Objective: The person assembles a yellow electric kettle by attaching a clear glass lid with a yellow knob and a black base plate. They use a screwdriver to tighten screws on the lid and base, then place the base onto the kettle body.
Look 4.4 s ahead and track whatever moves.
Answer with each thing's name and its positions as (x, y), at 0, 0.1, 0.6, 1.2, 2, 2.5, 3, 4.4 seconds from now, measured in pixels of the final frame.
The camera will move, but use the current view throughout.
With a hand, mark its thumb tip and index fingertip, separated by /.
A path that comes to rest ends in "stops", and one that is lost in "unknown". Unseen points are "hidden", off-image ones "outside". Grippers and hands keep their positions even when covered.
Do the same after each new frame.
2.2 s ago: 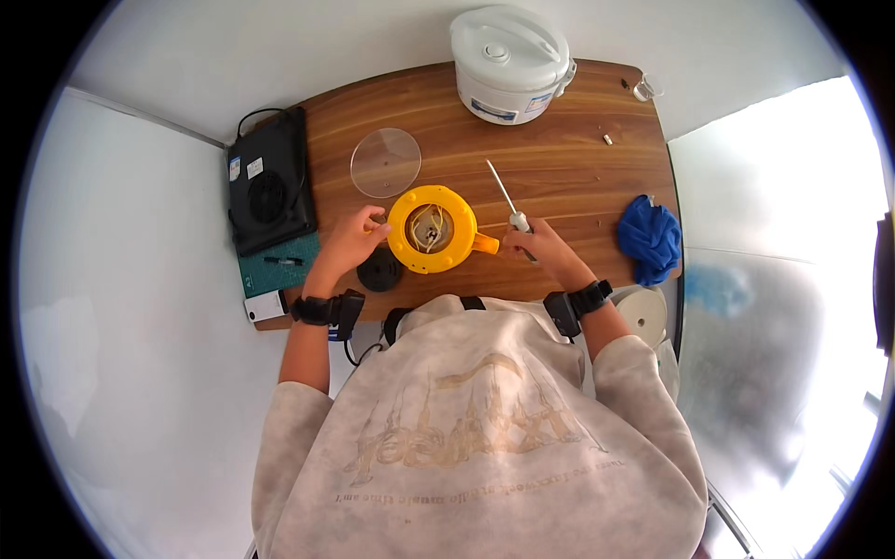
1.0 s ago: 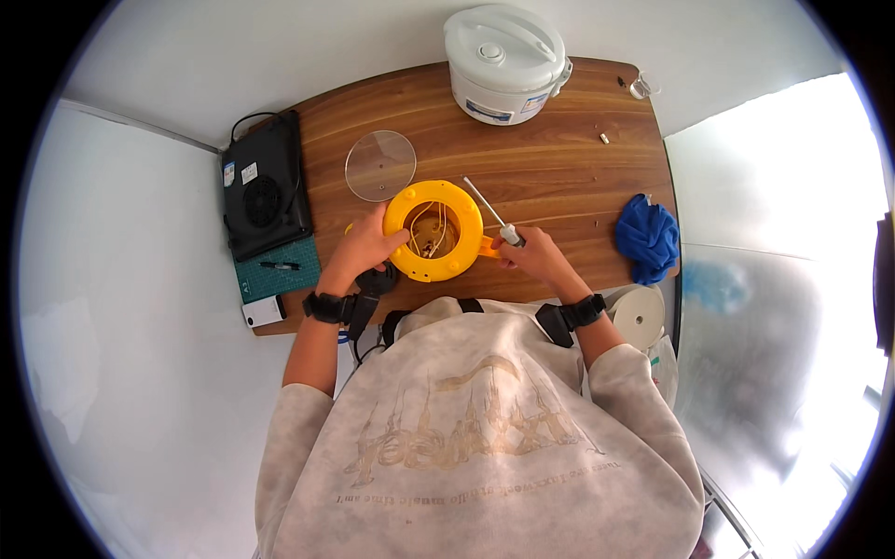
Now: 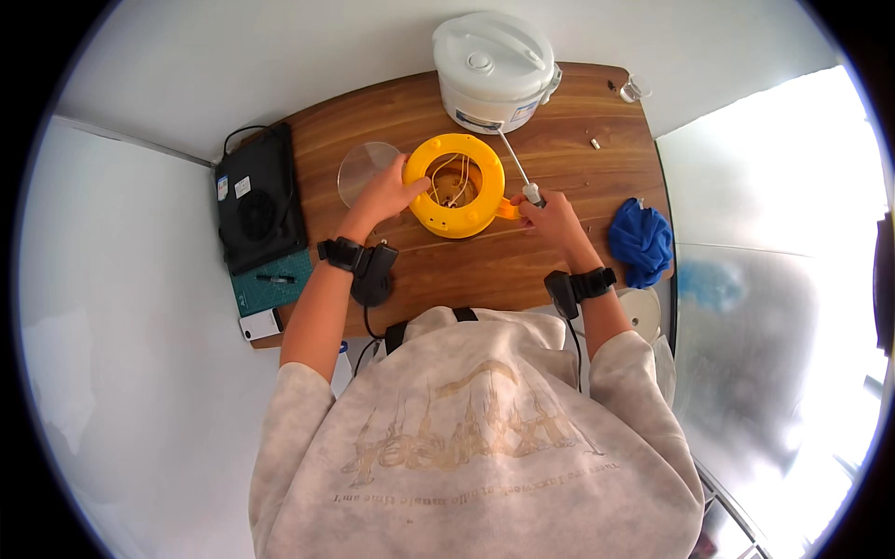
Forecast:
screwdriver: (524, 177) (523, 172) (524, 171) (520, 178) (547, 197) (517, 233) (526, 238) (509, 244)
black round base plate: (372, 288) (372, 288) (372, 288) (372, 288) (388, 282) (449, 244) (460, 242) (460, 242)
left hand: (429, 181)/(411, 163) (430, 174)/(410, 156) (429, 167)/(413, 150) (341, 215)/(344, 210) (372, 290)/(369, 290) (430, 250)/(428, 249) (392, 250)/(395, 254) (331, 240)/(317, 229)
right hand: (522, 203)/(516, 204) (519, 199)/(514, 200) (517, 197)/(512, 197) (514, 199)/(506, 196) (540, 215)/(540, 208) (519, 248)/(517, 240) (523, 255)/(521, 250) (509, 262)/(507, 256)

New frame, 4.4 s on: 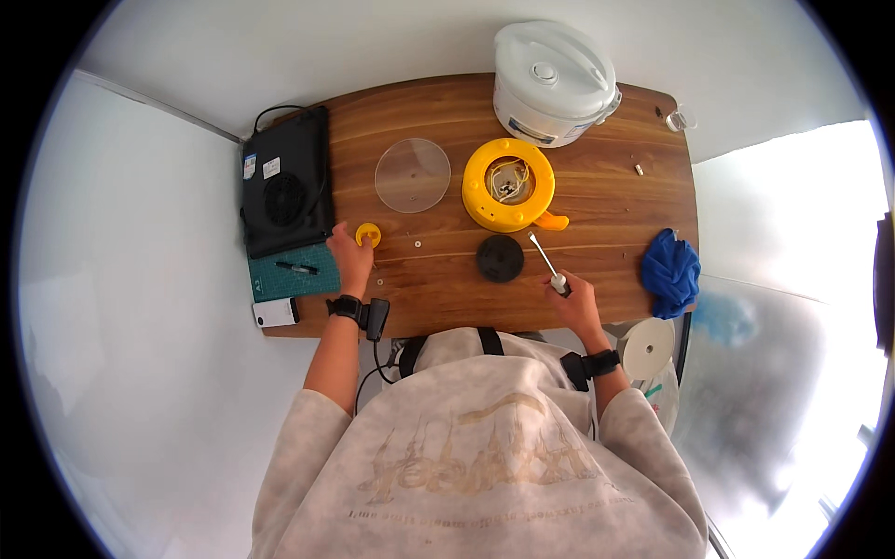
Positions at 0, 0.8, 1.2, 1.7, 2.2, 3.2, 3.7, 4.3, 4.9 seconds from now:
clear glass lid: (413, 175) (417, 171) (412, 162) (388, 171) (375, 258) (299, 286) (291, 286) (269, 301) (287, 282)
small white washer: (418, 245) (418, 245) (418, 245) (418, 245) (418, 245) (418, 245) (418, 245) (421, 244) (348, 277)
left hand: (364, 234)/(350, 221) (418, 214)/(423, 194) (407, 201)/(408, 188) (362, 191)/(366, 187) (320, 247)/(338, 246) (277, 269)/(292, 270) (290, 270)/(302, 260) (288, 291)/(297, 278) (300, 276)/(311, 258)
right hand: (548, 287)/(546, 280) (556, 294)/(555, 288) (559, 296)/(560, 291) (560, 291)/(569, 281) (551, 277)/(559, 267) (561, 282)/(568, 263) (549, 267)/(555, 252) (435, 243)/(441, 236) (376, 269)/(380, 274)

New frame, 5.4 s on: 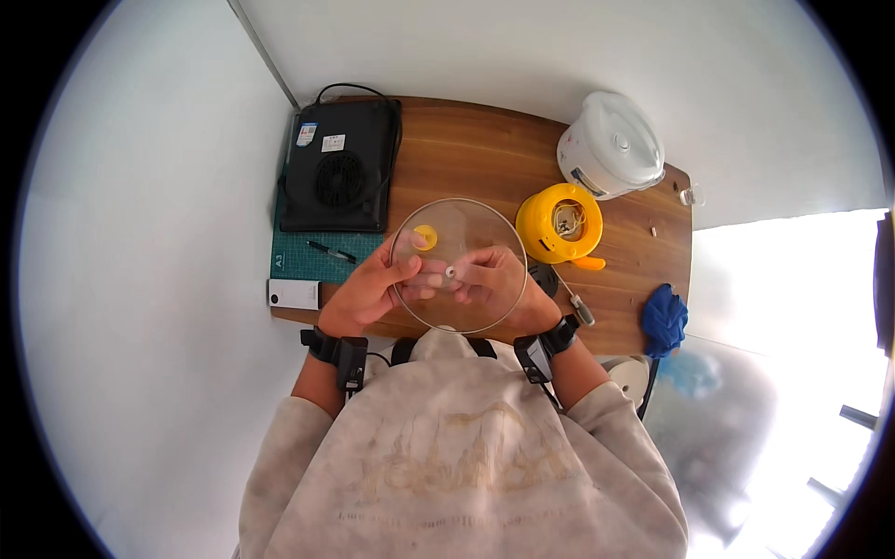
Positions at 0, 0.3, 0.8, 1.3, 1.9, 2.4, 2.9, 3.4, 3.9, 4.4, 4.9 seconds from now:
clear glass lid: (459, 266) (457, 265) (446, 258) (452, 268) (425, 259) (389, 253) (359, 275) (361, 279) (388, 265) (409, 255) (420, 250)
yellow lid knob: (424, 238) (424, 238) (424, 238) (424, 238) (424, 238) (424, 238) (424, 238) (423, 241) (418, 245) (422, 256) (435, 247)
left hand: (414, 254)/(420, 241) (411, 253)/(419, 243) (401, 251)/(414, 238) (422, 260)/(423, 246) (416, 265)/(421, 254) (386, 256)/(388, 246) (351, 278)/(353, 267) (353, 281)/(354, 270) (375, 262)/(380, 252) (398, 250)/(406, 240) (410, 248)/(419, 234)
right hand: (456, 269)/(447, 276) (476, 256)/(451, 271) (529, 238)/(446, 271) (496, 290)/(459, 278) (455, 266)/(454, 253) (495, 271)/(490, 264) (446, 250)/(450, 241) (425, 243)/(437, 236) (415, 256)/(432, 237) (427, 264)/(437, 238) (439, 264)/(443, 221)

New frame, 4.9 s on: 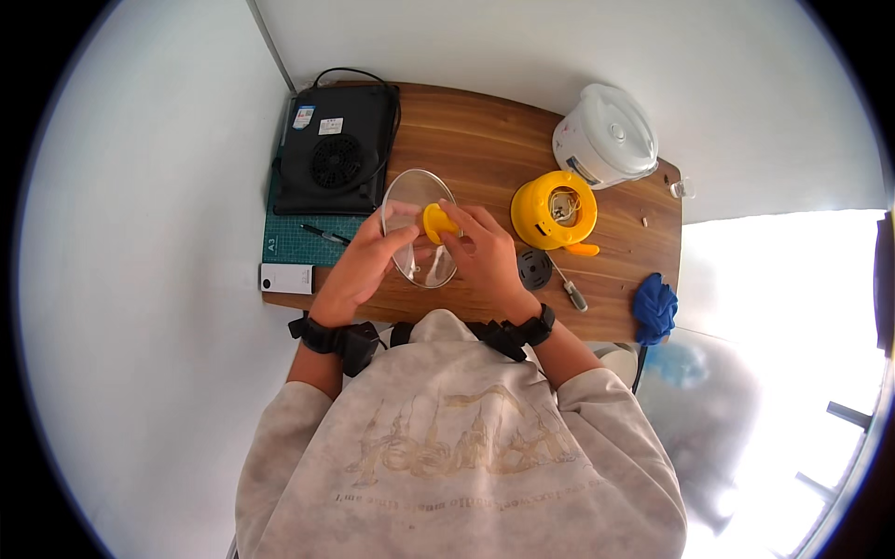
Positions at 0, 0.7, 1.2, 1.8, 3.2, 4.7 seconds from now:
clear glass lid: (421, 229) (434, 214) (451, 225) (442, 252) (448, 254) (434, 238)
yellow lid knob: (439, 224) (453, 215) (476, 226) (473, 245) (470, 259) (451, 238)
small white washer: hidden hidden (448, 225) (437, 254) (446, 255) (434, 238)
left hand: (412, 226)/(420, 213) (404, 197)/(419, 188) (423, 223)/(420, 189) (428, 250)/(403, 212) (432, 247)/(396, 228) (410, 265)/(424, 221)
right hand: (439, 243)/(445, 200) (456, 245)/(447, 195) (472, 252)/(458, 204) (475, 258)/(445, 225) (479, 237)/(443, 241) (446, 244)/(462, 217)

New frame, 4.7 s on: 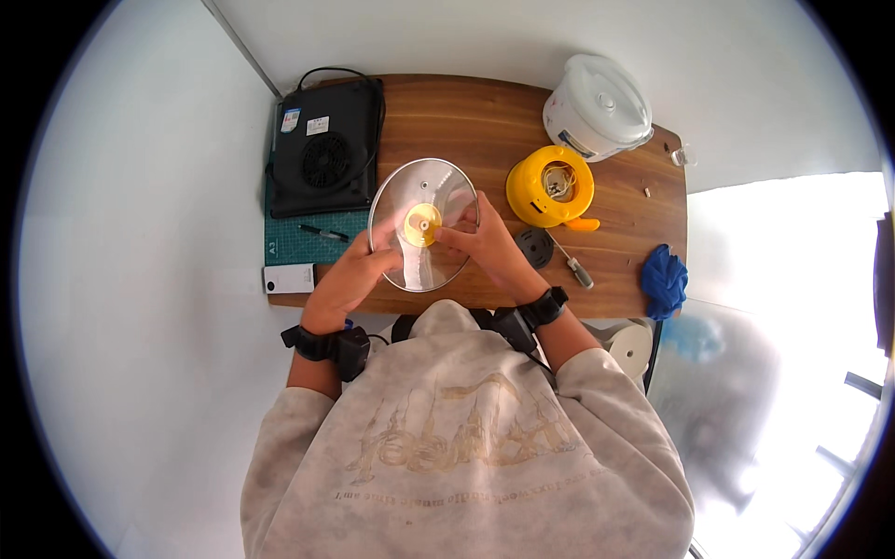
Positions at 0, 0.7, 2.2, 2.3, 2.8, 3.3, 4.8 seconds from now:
clear glass lid: (424, 225) (381, 230) (374, 252) (388, 250) (442, 245) (469, 234) (480, 231)
yellow lid knob: (422, 225) (379, 229) (373, 252) (386, 250) (440, 244) (466, 233) (477, 228)
small white washer: (424, 225) (381, 230) (374, 252) (389, 251) (443, 244) hidden hidden
left hand: (400, 255)/(413, 210) (355, 261)/(373, 219) (354, 291)/(364, 241) (365, 284)/(375, 237) (421, 284)/(424, 227) (449, 267)/(456, 215) (454, 265)/(467, 212)
right hand: (436, 231)/(452, 202) (448, 205)/(454, 199) (456, 213)/(457, 209) (457, 215)/(458, 209) (460, 251)/(456, 240) (481, 239)/(479, 228) (488, 237)/(489, 226)

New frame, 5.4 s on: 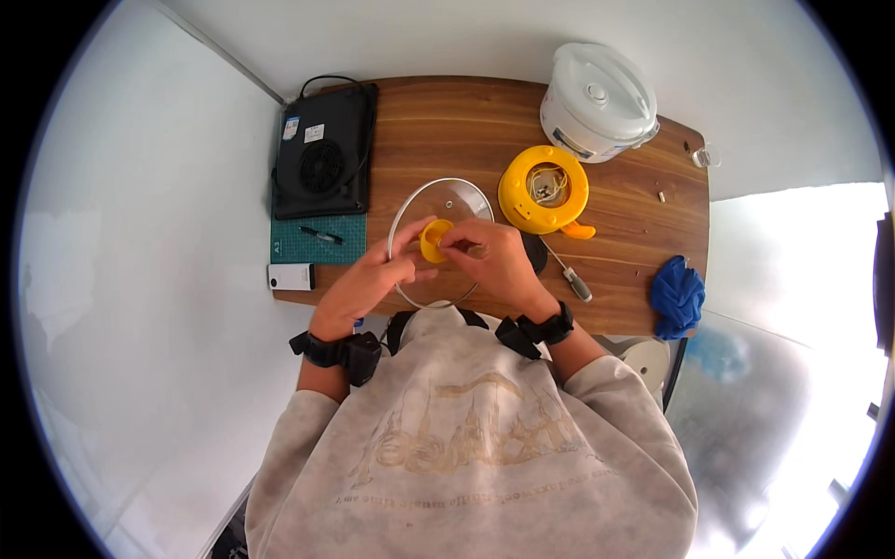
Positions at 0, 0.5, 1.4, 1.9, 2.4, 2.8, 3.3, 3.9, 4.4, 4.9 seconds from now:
clear glass lid: (442, 245) (443, 245) (447, 253) (448, 252) (447, 252) (457, 260) (486, 260) (489, 259) (479, 260) (453, 261)
yellow lid knob: (438, 240) (439, 244) (440, 250) (442, 251) (442, 250) (453, 254) (451, 249) (460, 260) (458, 260) (444, 259)
small white washer: hidden hidden hidden hidden (446, 252) (458, 259) hidden hidden (471, 259) (454, 261)
left hand: (410, 273)/(435, 224) (406, 274)/(436, 224) (415, 272)/(444, 233) (410, 267)/(442, 234) (410, 275)/(441, 231) (417, 265)/(446, 234) (437, 259)/(451, 232) (446, 263)/(456, 246) (445, 255)/(459, 249) (405, 238)/(448, 241)
right hand: (449, 250)/(447, 239) (450, 249)/(451, 239) (452, 260)/(453, 249) (453, 260)/(456, 250) (460, 242)/(480, 201) (458, 260)/(478, 218) (470, 260)/(481, 228) (475, 260)/(486, 225) (469, 262)/(486, 224) (457, 261)/(488, 224)

